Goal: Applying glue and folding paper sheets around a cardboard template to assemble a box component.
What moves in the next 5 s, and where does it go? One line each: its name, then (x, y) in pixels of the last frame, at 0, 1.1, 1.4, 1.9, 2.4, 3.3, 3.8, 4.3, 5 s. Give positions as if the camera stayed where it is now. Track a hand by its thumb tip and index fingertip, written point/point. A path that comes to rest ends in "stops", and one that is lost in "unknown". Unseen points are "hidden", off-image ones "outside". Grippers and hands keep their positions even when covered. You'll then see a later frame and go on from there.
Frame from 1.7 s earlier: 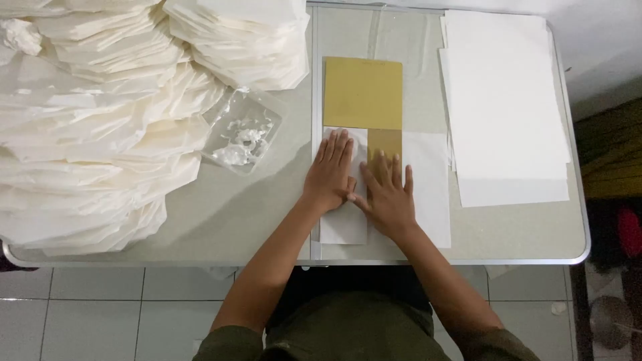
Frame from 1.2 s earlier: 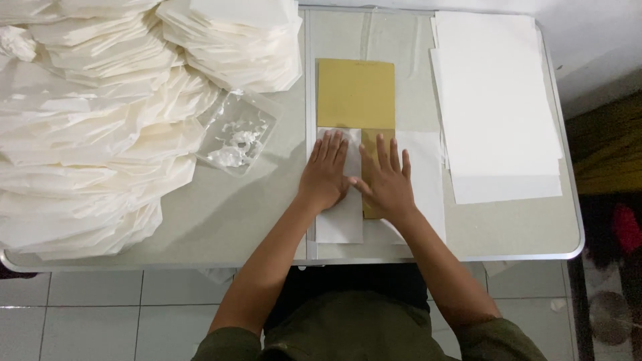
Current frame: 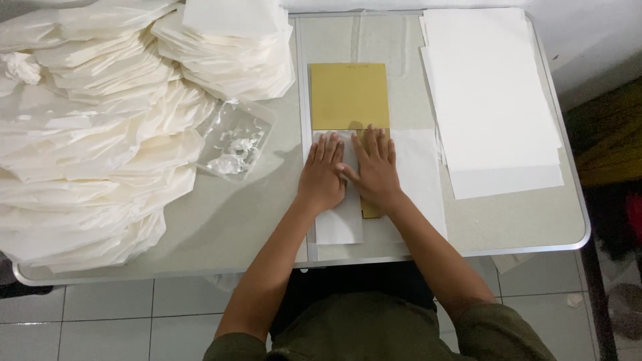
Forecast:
left hand: (342, 177)/(341, 144) (356, 173)/(348, 141) (345, 174)/(347, 141) (344, 175)/(346, 142) (296, 178)/(312, 142) (344, 173)/(344, 141) stops
right hand: (337, 166)/(352, 136) (239, 185)/(241, 156) (230, 196)/(234, 162) (228, 193)/(233, 161) (268, 180)/(267, 145) (351, 235)/(359, 199) (353, 231)/(359, 206) (356, 236)/(360, 221) (338, 247)/(359, 206)

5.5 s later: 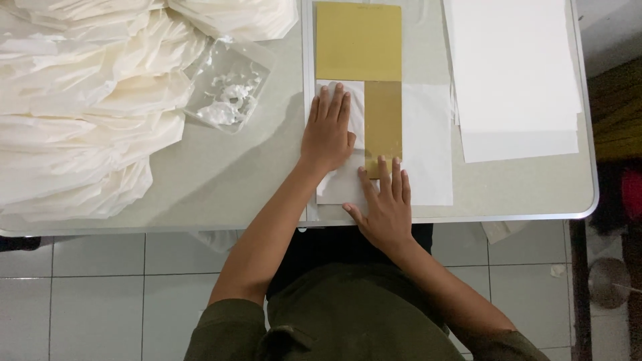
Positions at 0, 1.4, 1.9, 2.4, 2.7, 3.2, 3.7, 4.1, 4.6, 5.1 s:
right hand: (342, 206)/(361, 172) (339, 218)/(365, 191) (345, 212)/(366, 188) (342, 216)/(362, 186) (333, 230)/(357, 183) (333, 228)/(356, 182) (336, 225)/(358, 180) (338, 222)/(360, 179) (336, 216)/(359, 174) (339, 225)/(364, 187)

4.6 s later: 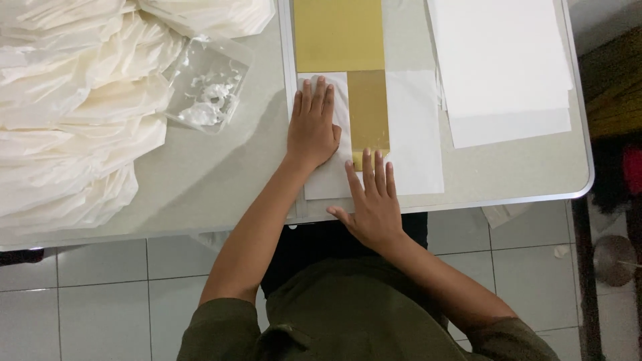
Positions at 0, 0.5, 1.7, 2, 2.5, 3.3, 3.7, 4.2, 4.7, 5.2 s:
right hand: (325, 211)/(347, 167) (329, 220)/(353, 180) (333, 201)/(349, 177) (336, 206)/(350, 176) (334, 202)/(346, 169) (338, 218)/(350, 187) (333, 208)/(344, 173) (401, 174)/(363, 170) (340, 222)/(341, 167) (341, 211)/(352, 170)

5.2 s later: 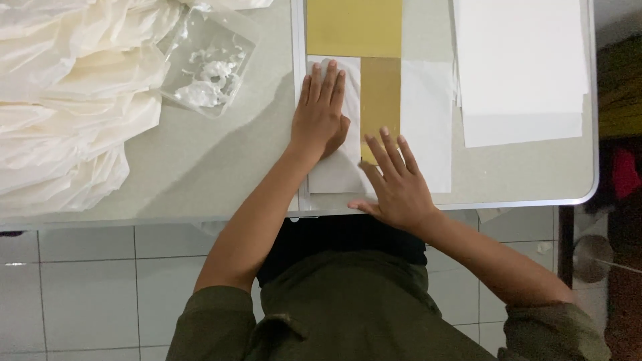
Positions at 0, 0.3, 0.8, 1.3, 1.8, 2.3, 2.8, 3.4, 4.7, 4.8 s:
white paper sheet: (380, 125) (380, 125) (380, 125) (380, 125) (380, 125) (380, 125) (380, 125) (379, 125) (354, 125) (353, 125)
right hand: (347, 209)/(359, 165) (347, 230)/(351, 170) (344, 212)/(353, 157) (388, 167)/(377, 140) (345, 212)/(359, 172) (336, 205)/(361, 169) (351, 199)/(361, 162) (438, 141)/(482, 108) (356, 133)/(363, 86) (355, 133)/(361, 88)

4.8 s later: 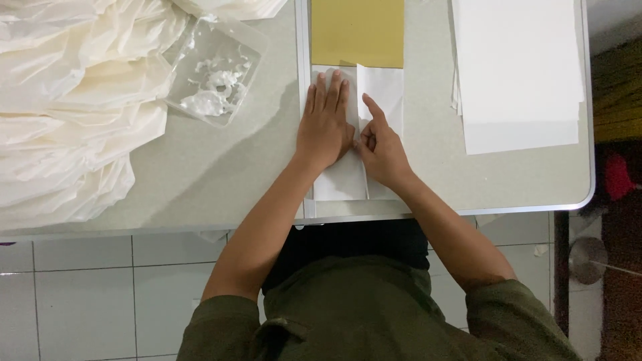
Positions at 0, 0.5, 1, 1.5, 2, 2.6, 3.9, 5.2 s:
left hand: (345, 121)/(346, 82) (356, 123)/(344, 82) (361, 130)/(341, 79) (361, 132)/(341, 77) (361, 131)/(340, 77) (370, 151)/(343, 81) (370, 199)/(369, 150) (379, 189)/(365, 149)
right hand: (360, 142)/(366, 98) (361, 144)/(366, 93) (356, 130)/(396, 65) (344, 85)/(396, 26) (358, 63)/(408, 18) (352, 92)/(381, 48) (381, 130)/(381, 100) (362, 144)/(360, 111)

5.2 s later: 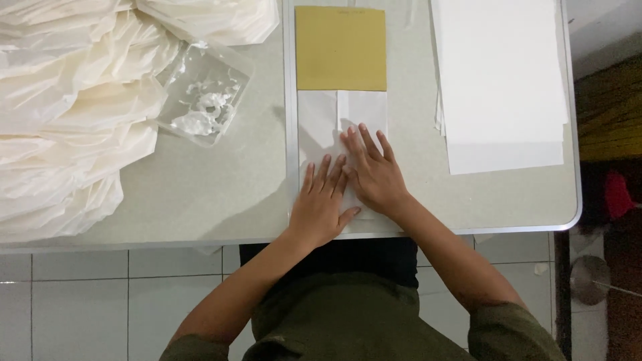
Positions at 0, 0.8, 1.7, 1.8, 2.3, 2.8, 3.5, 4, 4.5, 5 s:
white paper sheet: (343, 154) (340, 158) (344, 160) (344, 160) (344, 160) (344, 160) (344, 160) (348, 191) (350, 185) (354, 186)
yellow cardboard template: (341, 54) (341, 54) (345, 46) (351, 44) (348, 108) (346, 114) stops
left hand: (361, 209)/(349, 169) (352, 175)/(346, 147) (353, 142)/(335, 108) (352, 139)/(335, 108) (286, 131)/(294, 115) (333, 151)/(325, 116) (345, 221)/(338, 167) (348, 209)/(353, 198) (344, 195)/(352, 188) (342, 193)/(345, 187)
right hand: (345, 164)/(343, 133) (341, 125)/(370, 65) (385, 48)/(425, 11) (393, 47)/(432, 11) (393, 131)/(411, 89) (379, 126)/(371, 100) (354, 122)/(354, 88) stops

